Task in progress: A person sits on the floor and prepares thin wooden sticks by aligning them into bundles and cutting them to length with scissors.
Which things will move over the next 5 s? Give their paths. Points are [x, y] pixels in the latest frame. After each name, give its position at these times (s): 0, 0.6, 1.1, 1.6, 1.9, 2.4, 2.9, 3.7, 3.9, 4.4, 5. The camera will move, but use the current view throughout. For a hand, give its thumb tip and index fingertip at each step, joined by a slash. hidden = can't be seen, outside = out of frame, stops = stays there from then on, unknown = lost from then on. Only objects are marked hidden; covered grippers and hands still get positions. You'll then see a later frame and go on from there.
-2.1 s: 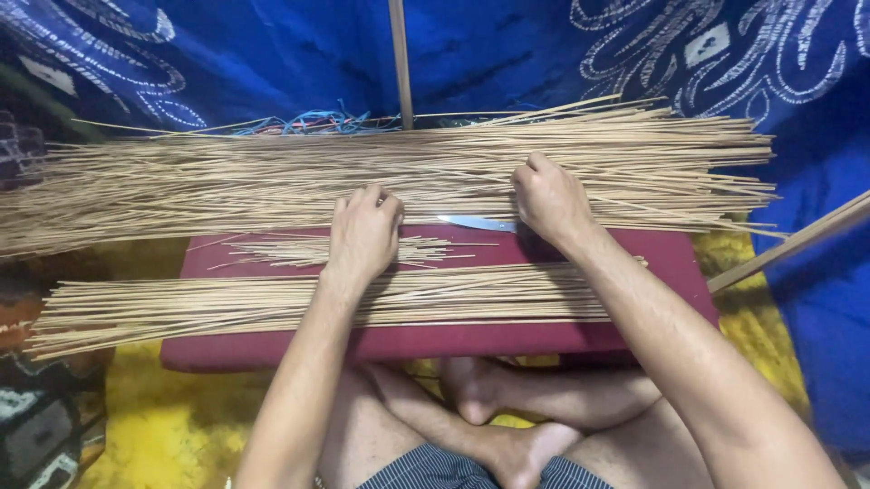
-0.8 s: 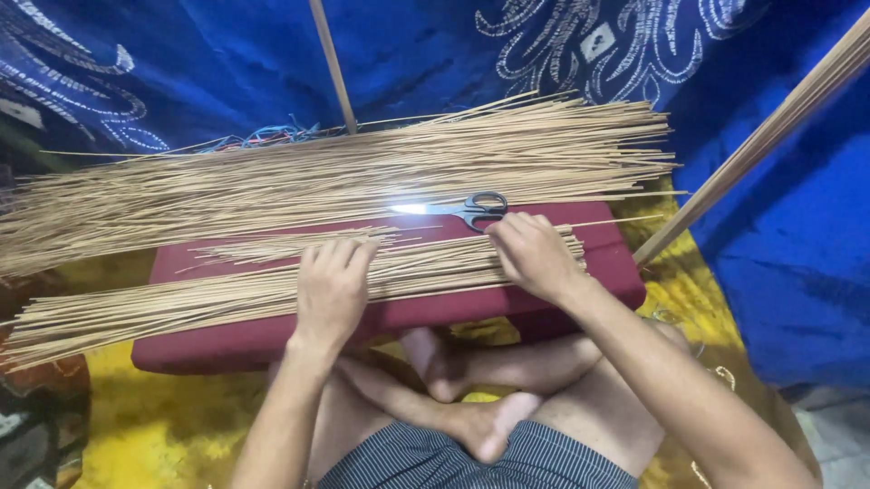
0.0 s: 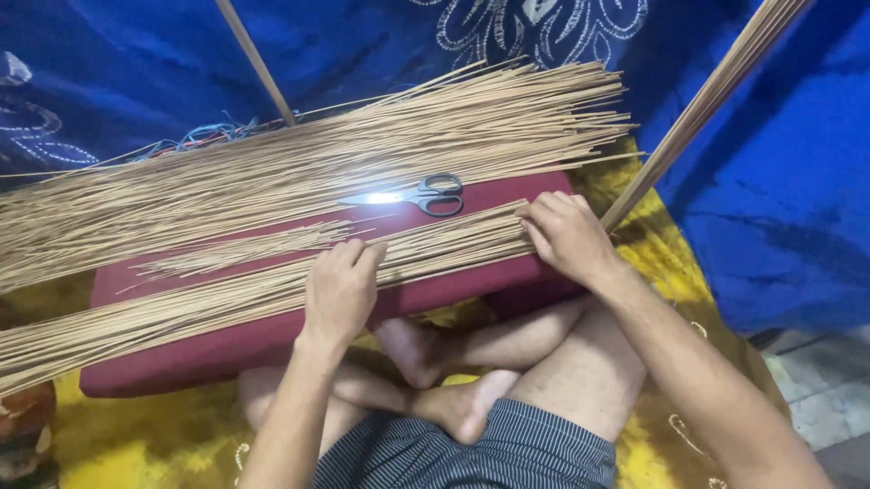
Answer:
long thin wooden sticks: [279, 274] [290, 266] [289, 268] [291, 268] [294, 286] [301, 296] [307, 294] [343, 286] [363, 276] [410, 274] [452, 279]
left hand: [375, 256]/[381, 253] [379, 249]/[381, 250] [387, 250]/[388, 250] [381, 250]/[386, 248] [390, 259]/[397, 254] [403, 261]/[408, 260] [412, 262]/[416, 261] [444, 277]/[446, 277] [415, 274]/[407, 271] [415, 276]/[414, 275] [402, 281]/[399, 274]
right hand: [524, 223]/[522, 217] [530, 214]/[527, 210] [531, 217]/[527, 213] [549, 200]/[535, 193] [556, 193]/[554, 180] [556, 201]/[563, 183] [565, 199]/[569, 183] [481, 278]/[467, 267] [506, 258]/[501, 256] [457, 282]/[456, 276] [450, 290]/[435, 280]

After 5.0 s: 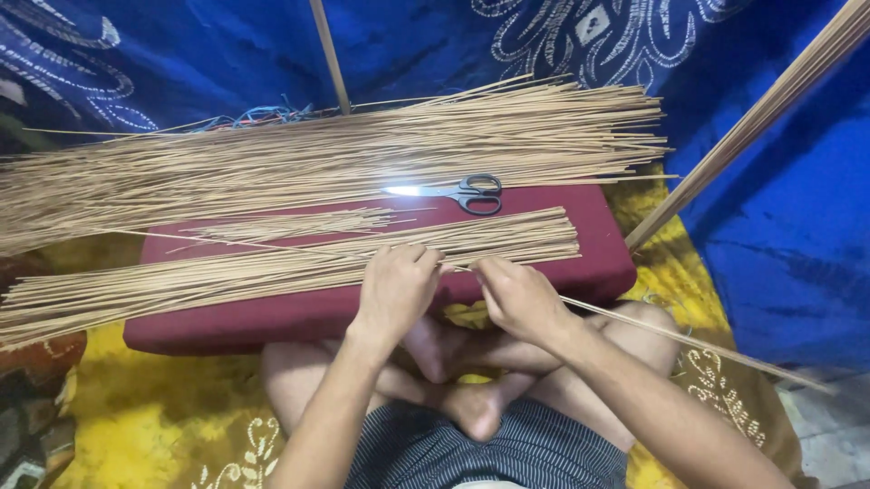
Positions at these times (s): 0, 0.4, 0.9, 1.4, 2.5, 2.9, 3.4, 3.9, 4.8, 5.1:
black-handled scissors: [451, 192] [451, 192] [451, 192] [451, 192] [446, 196] [458, 202] [392, 225] [388, 236] [408, 235] [398, 241]
long thin wooden sticks: [489, 273] [514, 279] [523, 275] [502, 280] [443, 307] [443, 309] [443, 312] [439, 312] [444, 323] [445, 326]
left hand: [440, 270]/[438, 263] [411, 257]/[407, 254] [366, 232]/[357, 216] [375, 218]/[378, 198] [377, 250]/[387, 237] [377, 252]/[388, 240] [381, 250]/[393, 239] [384, 251]/[399, 241] [390, 255]/[405, 247] [393, 255]/[408, 249]
right hand: [487, 283]/[473, 273] [493, 282]/[483, 275] [509, 273]/[498, 271] [506, 280]/[493, 289] [474, 207]/[472, 191] [486, 219]/[492, 207] [419, 251]/[451, 228] [421, 241]/[437, 226] [431, 249]/[449, 227] [424, 249]/[439, 227]

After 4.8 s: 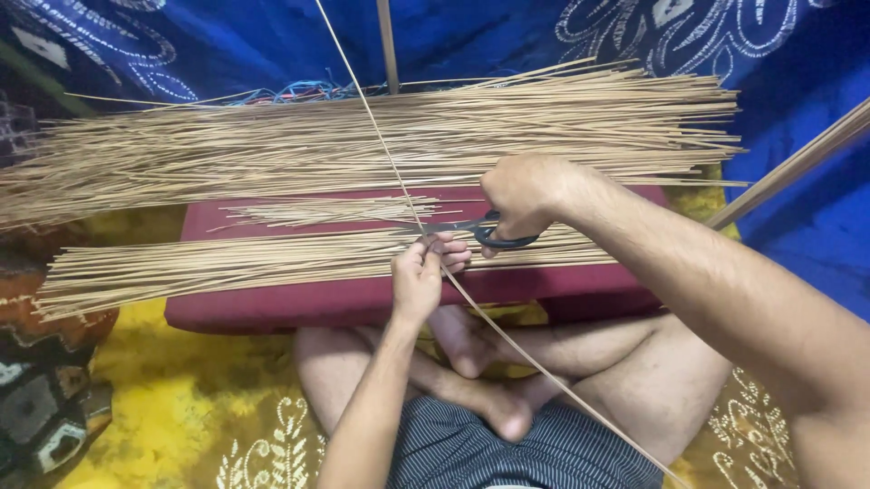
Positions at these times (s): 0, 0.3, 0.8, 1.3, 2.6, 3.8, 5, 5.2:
black-handled scissors: [465, 227] [453, 233] [474, 230] [464, 238] [511, 186] [522, 187] stops
long thin wooden sticks: [489, 319] [490, 322] [493, 327] [491, 327] [533, 363] [636, 296] [433, 265] [358, 268]
left hand: [436, 244]/[452, 236] [439, 244]/[455, 238] [442, 248]/[457, 241] [448, 249]/[464, 245] [436, 244]/[451, 237] [270, 239]/[230, 250] [457, 270]/[469, 259] [398, 257]/[407, 251]
right hand: [488, 244]/[507, 221] [480, 243]/[495, 220] [496, 254]/[517, 224] [491, 254]/[512, 229] [529, 195]/[532, 190] [536, 279]/[515, 276] [536, 263]/[533, 260] [604, 246]/[601, 242]

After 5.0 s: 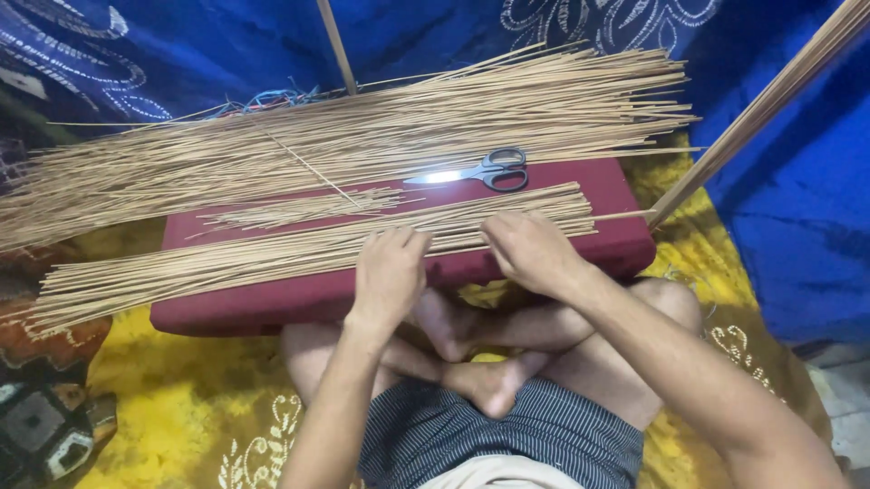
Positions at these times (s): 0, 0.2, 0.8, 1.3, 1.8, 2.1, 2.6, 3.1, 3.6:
long thin wooden sticks: [394, 251] [321, 259] [341, 248] [348, 247] hidden hidden hidden hidden hidden
short thin wooden stick piece: [315, 173] [315, 173] [315, 173] [315, 173] [315, 173] [315, 173] [304, 158] [313, 197] hidden
left hand: [418, 255]/[429, 243] [360, 246]/[369, 240] [387, 236]/[387, 232] [391, 240]/[386, 238] [316, 211]/[315, 209] [307, 219]/[310, 219] [300, 216]/[305, 217] [295, 220]/[301, 219] [287, 218]/[294, 218]
right hand: [490, 240]/[489, 239] [555, 220]/[554, 217] [595, 201]/[595, 189] [595, 205]/[591, 196] [496, 184]/[493, 181] [371, 196]/[374, 190] [342, 188]/[349, 187] [377, 207]/[380, 203] [349, 196]/[354, 193]

